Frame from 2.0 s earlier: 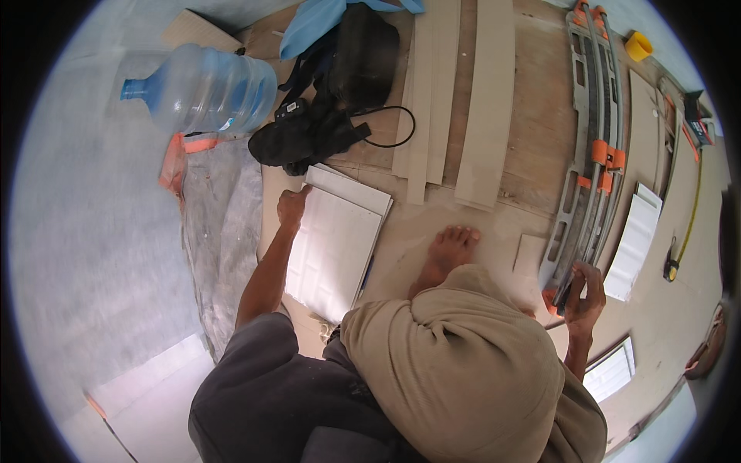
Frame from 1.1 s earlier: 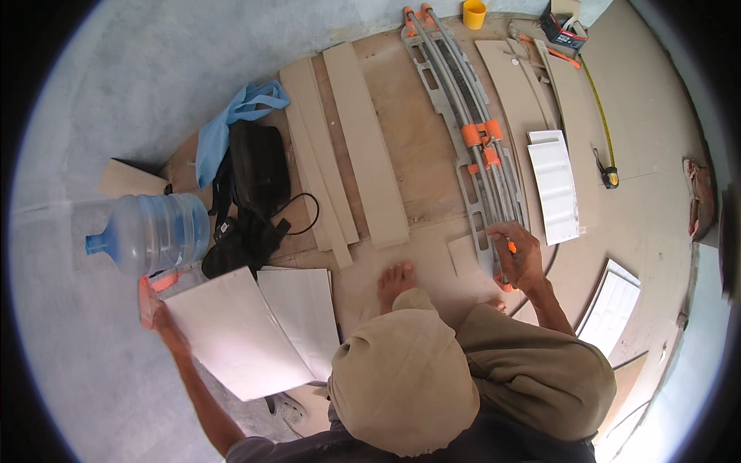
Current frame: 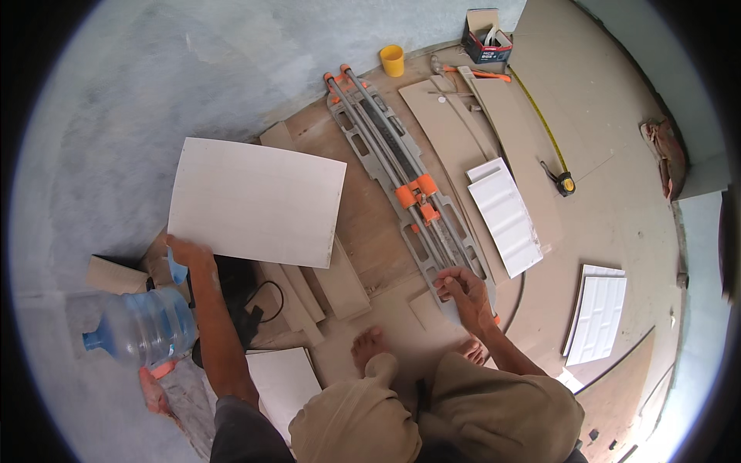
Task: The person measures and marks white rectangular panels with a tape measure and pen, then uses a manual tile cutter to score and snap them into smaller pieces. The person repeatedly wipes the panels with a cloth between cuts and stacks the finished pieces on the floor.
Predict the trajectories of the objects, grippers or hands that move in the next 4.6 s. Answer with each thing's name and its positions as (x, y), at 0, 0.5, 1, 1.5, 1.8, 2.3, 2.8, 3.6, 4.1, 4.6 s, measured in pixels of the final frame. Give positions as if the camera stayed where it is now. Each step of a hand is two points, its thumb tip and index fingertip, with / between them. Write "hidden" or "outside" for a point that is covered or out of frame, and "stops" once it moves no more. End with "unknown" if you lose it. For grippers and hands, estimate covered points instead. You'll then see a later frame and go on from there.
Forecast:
large white rectangular tile: (257, 200) (295, 186) (321, 169) (355, 154) (361, 152) stops
left hand: (164, 231)/(178, 213) (212, 226)/(226, 213) (243, 219)/(258, 207) (279, 213)/(288, 202) (295, 214)/(305, 210) (307, 211)/(326, 214) (314, 217)/(335, 213) (319, 219)/(303, 205) (319, 218)/(302, 203) (311, 286)/(292, 265)
right hand: (448, 278)/(441, 275) (460, 245)/(453, 244) (439, 168)/(433, 166) (432, 144)/(431, 140) (441, 134)/(439, 130) (435, 123)/(435, 119) (437, 124)/(436, 114) (437, 129)/(434, 116) (433, 129)/(430, 116) (463, 137)/(466, 149)

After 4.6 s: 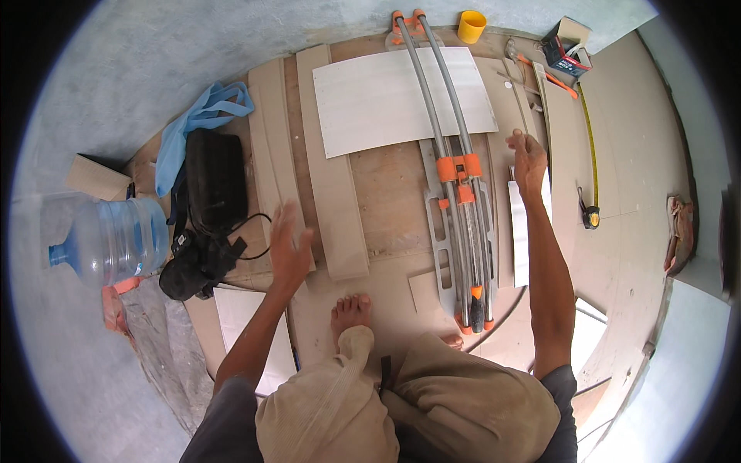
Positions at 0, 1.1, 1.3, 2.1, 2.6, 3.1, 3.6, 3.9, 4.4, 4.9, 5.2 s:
yellow and black tape measure: (592, 216) (592, 216) (592, 216) (592, 216) (592, 216) (599, 217) (610, 213) (581, 172) (512, 124) stops
left hand: (307, 231)/(292, 203) (297, 411)/(283, 416) (297, 410)/(293, 410) (368, 293)/(358, 286) (345, 286)/(332, 281) (280, 282)/(282, 287) (309, 198)/(311, 205) (312, 173)/(312, 173) (315, 157)/(315, 155) (320, 160)/(317, 160) (319, 158)/(313, 148)
right hand: (518, 130)/(513, 142) (544, 187)/(541, 178) (543, 195)/(539, 185) (548, 223)/(544, 214) (603, 259)/(610, 252) (592, 209)/(600, 208) (607, 217)/(603, 212) (578, 175)/(575, 173) (507, 125)/(508, 128) (505, 128)/(507, 130) (504, 133)/(505, 131)

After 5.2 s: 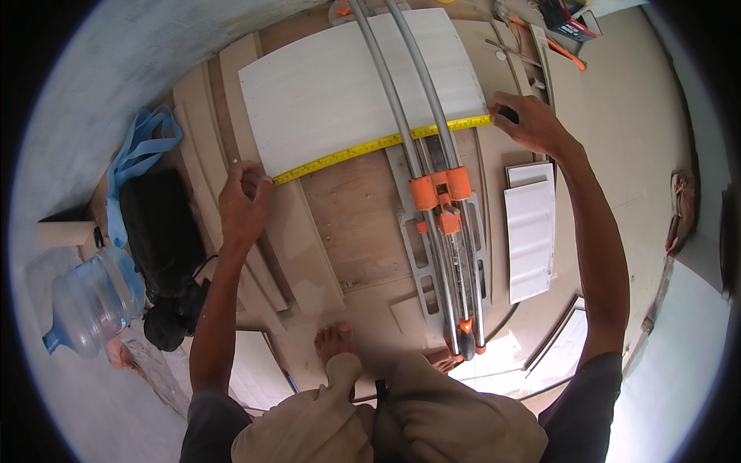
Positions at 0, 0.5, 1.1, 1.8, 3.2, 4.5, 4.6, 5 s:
yellow and black tape measure: (505, 116) (504, 118) (495, 122) stops
left hand: (266, 179)/(258, 167) (300, 53)/(282, 43) (283, 52)/(272, 46) (278, 53)/(269, 49) (356, 159)/(354, 100) (362, 155)/(350, 101) (363, 156)/(349, 100) (341, 160)/(332, 119)
right hand: (498, 119)/(498, 115) (497, 119)/(496, 115) (488, 122)/(488, 117) stops

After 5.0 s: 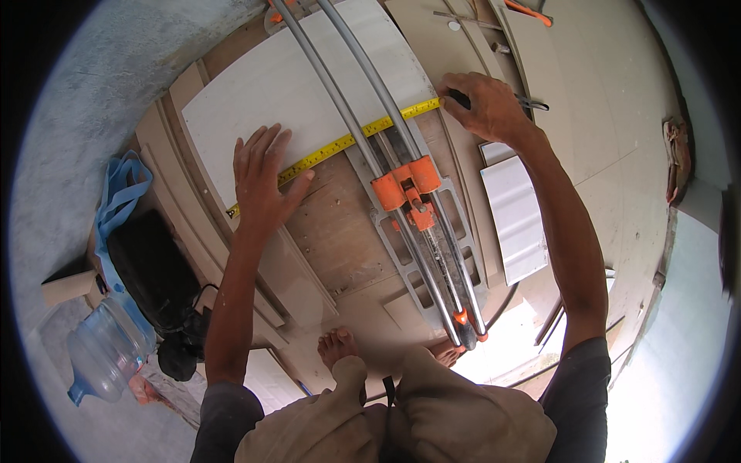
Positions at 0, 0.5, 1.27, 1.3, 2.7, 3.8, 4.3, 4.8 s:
yellow and black tape measure: (457, 100) (454, 84) (409, 11) (407, 10) outside outside (467, 14) (445, 23)
left hand: (306, 170)/(287, 131) (218, 176)/(202, 159) (225, 158)/(197, 143) (225, 157)/(197, 143) (225, 159)/(196, 144) (224, 156)/(194, 144) stops
right hand: (448, 101)/(451, 97) (444, 86)/(444, 82) (397, 12)/(401, 11) (395, 12)/(399, 11) outside outside (456, 9)/(456, 9) (434, 21)/(437, 20)

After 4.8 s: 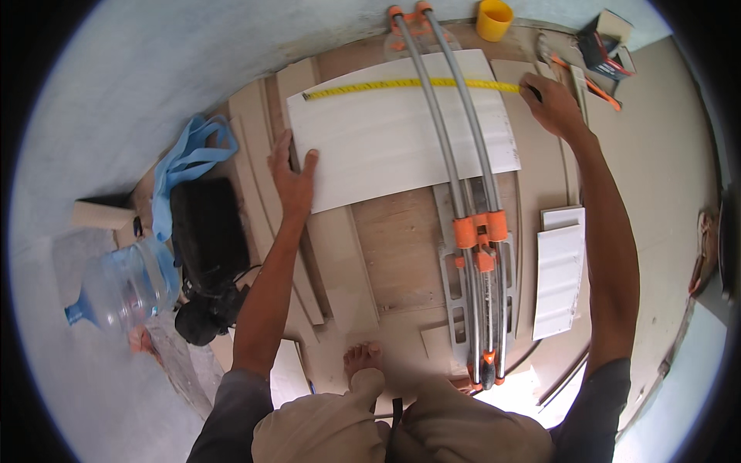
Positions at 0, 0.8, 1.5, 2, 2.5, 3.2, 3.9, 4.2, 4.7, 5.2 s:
yellow and black tape measure: (533, 93) (529, 153) (527, 163) (525, 160) (528, 162) (529, 165) (546, 169) stops
left hand: (313, 151)/(290, 132) (313, 208)/(311, 199) (311, 205)/(310, 197) (312, 204)/(309, 197) (310, 204)/(309, 196) (311, 204)/(309, 195) (317, 197)/(316, 190) (321, 200)/(319, 191) (325, 350)/(315, 346) (339, 399)/(324, 382)
right hand: (524, 89)/(526, 88) (524, 151)/(526, 150) (524, 161)/(526, 162) (521, 159)/(523, 156) (520, 159)/(521, 152) (522, 160)/(523, 152) (541, 170)/(545, 145) (578, 230)/(585, 209) (571, 300)/(577, 281) (507, 323)/(499, 315)

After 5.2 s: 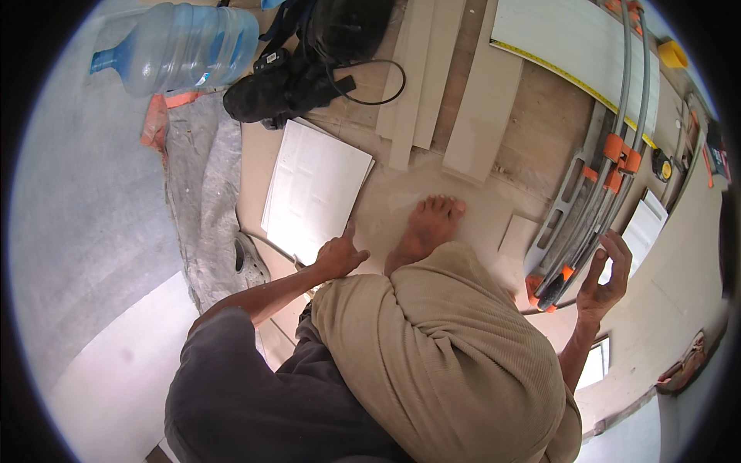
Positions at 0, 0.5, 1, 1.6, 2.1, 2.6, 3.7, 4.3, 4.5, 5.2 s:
blue marker pen: (351, 235) (384, 242) hidden hidden (418, 195) (600, 179) (652, 160) (639, 145) stops
left hand: (365, 253)/(354, 229) (377, 237)/(362, 244) (383, 241)/(376, 233) (378, 233)/(371, 224) (419, 181)/(406, 175) (509, 86)/(506, 75) (474, 40)/(476, 34) stops
right hand: (605, 249)/(604, 236) (582, 260)/(583, 252) (530, 243)/(529, 237) (503, 226)/(503, 218) (485, 219)/(488, 194) (582, 201)/(581, 183) (641, 145)/(643, 145) (628, 138)/(632, 136) stops

